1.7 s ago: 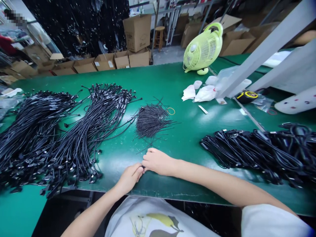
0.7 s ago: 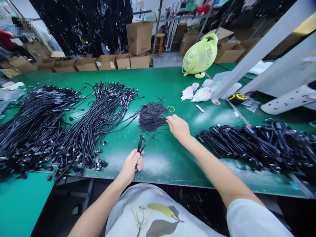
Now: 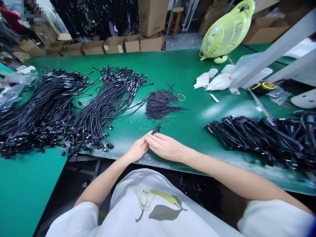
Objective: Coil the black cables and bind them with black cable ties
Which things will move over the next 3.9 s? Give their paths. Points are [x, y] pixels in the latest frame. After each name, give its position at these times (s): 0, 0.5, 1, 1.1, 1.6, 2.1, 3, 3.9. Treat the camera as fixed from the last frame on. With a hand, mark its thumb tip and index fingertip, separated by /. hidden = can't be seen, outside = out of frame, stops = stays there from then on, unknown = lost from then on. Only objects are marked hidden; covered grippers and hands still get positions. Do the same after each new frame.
black cable: [155, 132] [157, 140] [152, 127] [153, 126] [150, 137] [151, 134] [157, 133] [155, 135]
black cable tie: [148, 136] [149, 134] [151, 132] [152, 133] [151, 137] [151, 136] [157, 133] hidden
left hand: [154, 139]/[153, 134] [154, 151]/[158, 146] [147, 137]/[154, 142] [147, 135]/[153, 145] [150, 140]/[155, 141] [151, 141]/[154, 136] [154, 129]/[154, 122] [156, 129]/[155, 132]
right hand: [152, 148]/[149, 145] [154, 150]/[156, 151] [151, 131]/[155, 138] [153, 132]/[155, 139] [151, 138]/[155, 144] [154, 136]/[158, 143] [160, 138]/[157, 134] [155, 141]/[153, 131]

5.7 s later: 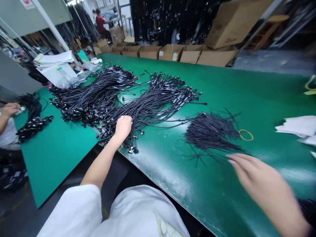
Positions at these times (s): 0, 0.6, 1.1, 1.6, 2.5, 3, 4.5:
black cable: hidden [166, 110] [195, 180] [181, 142] [196, 171] [175, 156] [200, 199]
left hand: [133, 122]/[134, 121] [104, 138]/[102, 144] [180, 174]/[185, 183] [172, 145]/[175, 138] [189, 169]/[189, 171] [183, 160]/[177, 168] [204, 191]/[200, 199]

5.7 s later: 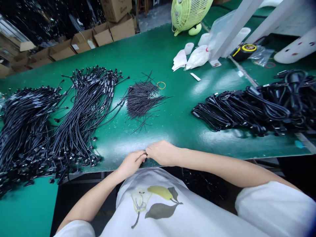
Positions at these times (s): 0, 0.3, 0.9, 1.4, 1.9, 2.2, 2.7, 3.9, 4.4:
black cable: [146, 155] [136, 138] [128, 137] [137, 135] [137, 151] [128, 134] [127, 157] [143, 147] [141, 139]
black cable tie: hidden hidden [143, 122] [127, 141] [128, 138] [128, 137] [127, 159] hidden [141, 139]
left hand: [146, 156]/[145, 163] [135, 144]/[138, 151] [128, 140]/[133, 139] [135, 144]/[139, 138] [139, 149]/[139, 152] [127, 139]/[132, 134] [127, 147]/[137, 144] [140, 148]/[142, 143] [138, 142]/[136, 132]
right hand: [149, 156]/[151, 156] [152, 122]/[152, 122] [144, 120]/[144, 122] [135, 150]/[132, 147] [139, 151]/[144, 149] [131, 137]/[132, 140] [130, 155]/[133, 158] [144, 149]/[144, 141] [144, 146]/[141, 135]

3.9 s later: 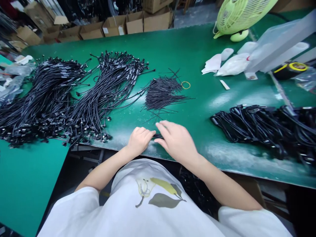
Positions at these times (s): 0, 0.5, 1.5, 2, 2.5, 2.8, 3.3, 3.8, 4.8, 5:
black cable: [156, 136] [156, 129] outside hidden hidden hidden hidden hidden hidden hidden
black cable: hidden hidden hidden hidden [73, 141] [90, 141] [81, 160] outside [122, 122] [122, 120]
left hand: [152, 136]/[155, 133] [152, 130]/[153, 120] [159, 140]/[162, 138] [105, 120]/[106, 114] [72, 147]/[68, 144] [88, 150]/[91, 148] [60, 185]/[74, 189] outside [99, 122]/[106, 120] [107, 122]/[112, 112]
right hand: [157, 137]/[158, 131] [156, 136]/[155, 125] [314, 115]/outside unknown

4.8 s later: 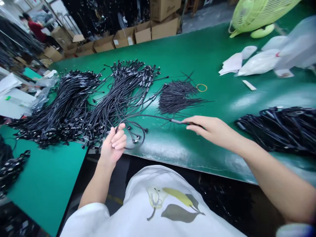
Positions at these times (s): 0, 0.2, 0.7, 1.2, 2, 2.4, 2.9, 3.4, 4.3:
black cable: [138, 126] [139, 125] [158, 139] [165, 137] [172, 147] [171, 138] [168, 149] [171, 149] [158, 123]
left hand: [117, 126]/[124, 125] [125, 127]/[128, 117] [161, 143]/[165, 147] [158, 137]/[162, 142] [172, 146]/[175, 155] [174, 145]/[170, 151] [174, 152]/[167, 157] [171, 151]/[170, 154] [158, 127]/[160, 133]
right hand: [188, 126]/[182, 123] [187, 136]/[180, 132] [161, 137]/[159, 137] [169, 125]/[168, 129] [182, 110]/[171, 126] [176, 124]/[171, 123] [173, 154]/[175, 154] [174, 147]/[175, 149] [180, 100]/[179, 102]

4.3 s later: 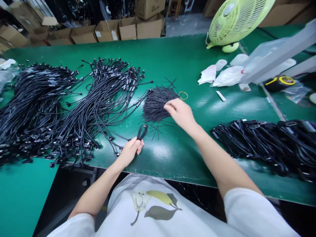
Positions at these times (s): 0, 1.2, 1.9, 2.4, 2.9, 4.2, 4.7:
black cable: [141, 134] [148, 146] [148, 154] [150, 135] [145, 141] [247, 114] hidden
black cable tie: [163, 108] hidden hidden [150, 137] [147, 146] hidden hidden
left hand: [142, 140]/[144, 145] [148, 152]/[148, 154] [151, 155]/[153, 151] [145, 154]/[156, 156] [150, 167]/[158, 167] [163, 167]/[168, 152] unknown
right hand: [163, 109]/[162, 111] [150, 156]/[147, 154] [155, 149]/[153, 150] [149, 137]/[153, 141] [146, 147]/[149, 152] [259, 133]/[254, 124] unknown

